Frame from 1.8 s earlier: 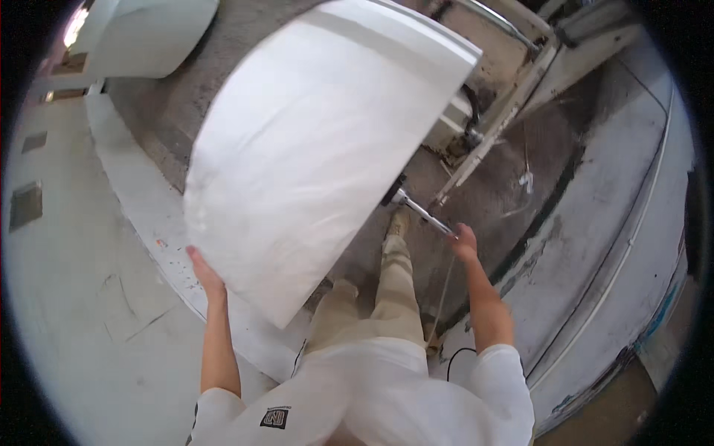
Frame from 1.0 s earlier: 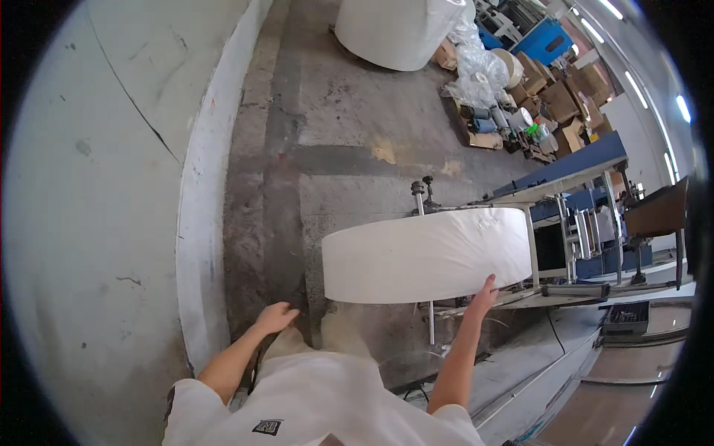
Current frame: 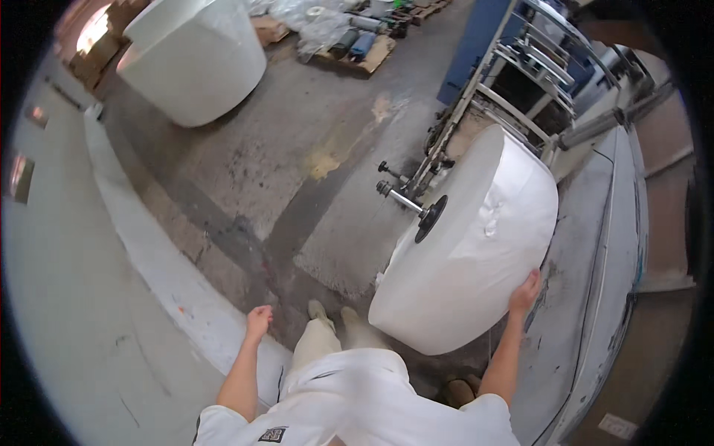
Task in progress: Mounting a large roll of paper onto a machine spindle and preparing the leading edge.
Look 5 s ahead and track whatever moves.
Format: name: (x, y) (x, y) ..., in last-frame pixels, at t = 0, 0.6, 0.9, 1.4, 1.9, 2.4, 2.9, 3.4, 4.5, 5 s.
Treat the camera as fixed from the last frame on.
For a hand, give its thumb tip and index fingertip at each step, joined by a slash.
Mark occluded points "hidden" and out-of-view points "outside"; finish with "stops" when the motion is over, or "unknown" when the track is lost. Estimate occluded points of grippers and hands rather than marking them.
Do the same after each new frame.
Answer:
large white paper roll: (474, 245) (474, 242) (474, 245) (474, 245) (474, 245) (474, 245) (474, 245) (474, 245) (499, 245) (515, 243)
left hand: (268, 308)/(270, 311) (251, 255)/(248, 263) (261, 209)/(259, 213) (361, 117)/(358, 132) (458, 81)/(456, 88) (453, 97)/(452, 105) (375, 128)/(373, 130) (373, 143)/(367, 141) (509, 165)/(495, 161) (524, 172)/(509, 157)
right hand: (531, 275)/(536, 269) (523, 244)/(524, 244) (447, 219)/(444, 218) (399, 102)/(429, 109) (359, 213)/(358, 212) (318, 209)/(317, 206) (342, 193)/(337, 194) (328, 218)/(326, 217) (436, 302)/(423, 324) (450, 329)/(443, 345)

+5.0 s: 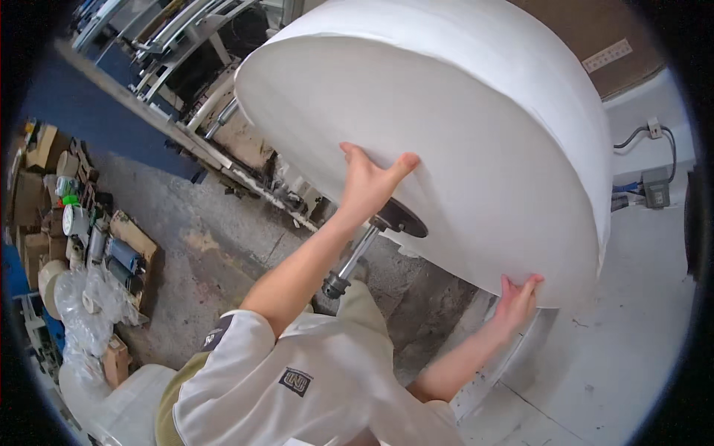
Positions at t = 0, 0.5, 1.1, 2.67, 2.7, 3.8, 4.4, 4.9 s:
large white paper roll: (435, 151) (431, 168) (426, 167) (428, 172) (428, 172) (432, 173) (434, 172) (426, 162)
left hand: (410, 158)/(349, 148) (309, 223)/(312, 253) (301, 236)/(299, 232) (315, 256)/(314, 243) (316, 263)/(318, 248) (450, 172)/(370, 132) (422, 137)/(362, 119) (387, 147)/(341, 123)
right hand: (535, 279)/(534, 272) (465, 292)/(471, 285) (491, 275)/(486, 267) (469, 309)/(465, 302) (471, 306)/(466, 299) (532, 274)/(525, 270) (528, 256)/(532, 265) (523, 258)/(525, 262)

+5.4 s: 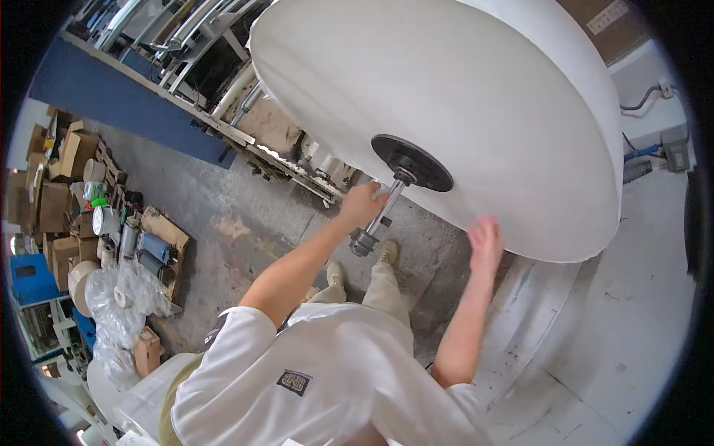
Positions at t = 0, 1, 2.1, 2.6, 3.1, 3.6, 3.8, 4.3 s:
large white paper roll: (441, 125) (431, 121) (515, 140) (556, 136) (538, 121) (570, 141) (551, 144) (541, 137)
metal spindle with black flange: (388, 201) (374, 212) (487, 241) stops
left hand: (384, 197)/(375, 190) (294, 312)/(290, 312) (575, 123)/(499, 80) (578, 232)/(562, 209) (536, 254)/(517, 236) (566, 219)/(509, 165) (584, 227)/(532, 166) (565, 238)/(535, 221)
right hand: (486, 217)/(484, 215) (401, 183)/(405, 189) (518, 302)/(519, 301) (555, 252)/(554, 250) (560, 186)/(558, 185) (566, 123)/(549, 128) (573, 105)/(546, 107) (560, 127)/(531, 137)

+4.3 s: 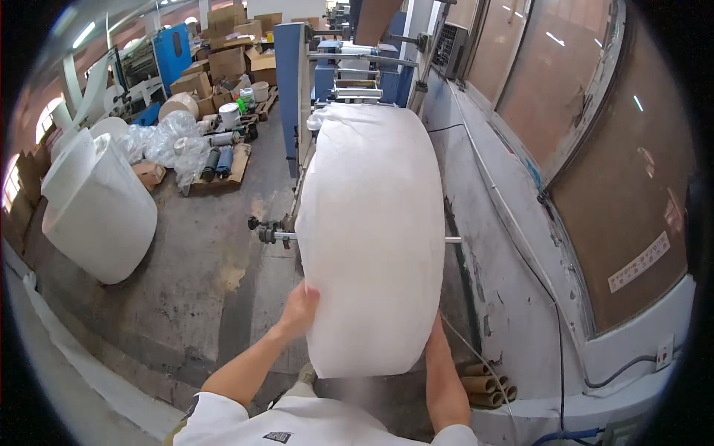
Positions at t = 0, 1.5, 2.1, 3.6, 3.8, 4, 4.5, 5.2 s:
large white paper roll: (371, 236) (356, 265) (369, 255) (372, 246) (369, 246) (370, 242) (374, 245) (375, 252)
left hand: (312, 286)/(322, 285) (328, 152)/(326, 140) (374, 297)/(384, 290) (381, 263)/(380, 251) (383, 280)/(376, 277) (364, 218)/(364, 240) (373, 257)/(379, 270) (373, 264)/(372, 264)
right hand: (436, 291)/(410, 287) (464, 295)/(460, 281) (450, 287)/(437, 273) (435, 241)/(428, 245) (419, 223)/(421, 218) (395, 281)/(393, 278) (419, 263)/(422, 257) (389, 313)/(387, 300)

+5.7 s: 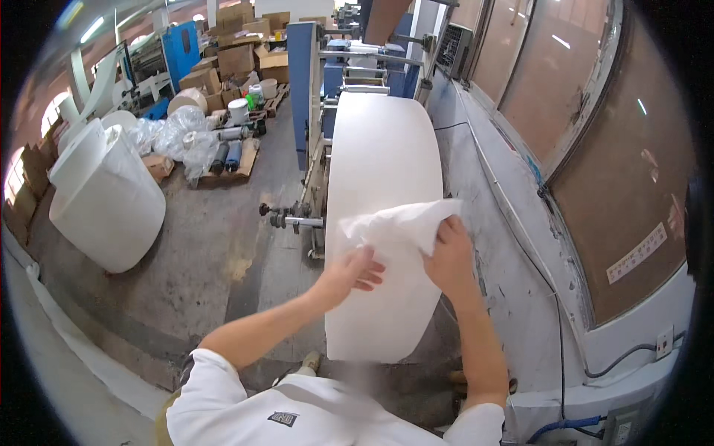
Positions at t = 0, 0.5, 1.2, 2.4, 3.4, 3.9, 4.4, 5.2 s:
left hand: (377, 256)/(382, 256) (395, 237)/(397, 219) (370, 211)/(385, 223) (414, 235)/(431, 216) (399, 209)/(394, 192) (416, 261)/(421, 242) (389, 236)/(384, 225) (380, 186)/(375, 203)
right hand: (426, 244)/(425, 230) (435, 237)/(427, 241) (397, 264)/(387, 253) (438, 193)/(432, 197) (411, 235)/(403, 226) (447, 203)/(443, 195) (415, 266)/(412, 266) (421, 194)/(424, 186)

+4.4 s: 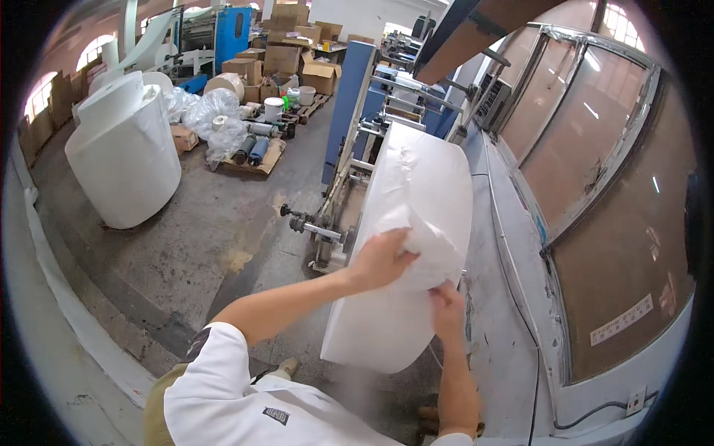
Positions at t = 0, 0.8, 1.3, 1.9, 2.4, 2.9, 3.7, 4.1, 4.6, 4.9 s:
left hand: (416, 259)/(411, 249) (421, 214)/(409, 228) (414, 308)/(425, 298) (396, 255)/(385, 241) (406, 279)/(409, 270) (408, 272)/(415, 263) (408, 277)/(420, 269) (423, 254)/(431, 237) (432, 242)/(435, 228) (425, 232)/(418, 234)
right hand: (431, 290)/(428, 290) (448, 229)/(451, 223) (449, 268)/(443, 276) (408, 297)/(407, 293) (455, 248)/(455, 242) (454, 264)/(444, 267) (460, 259)/(453, 259) (456, 261)/(455, 248) (460, 261)/(453, 251) (459, 258)/(461, 239)

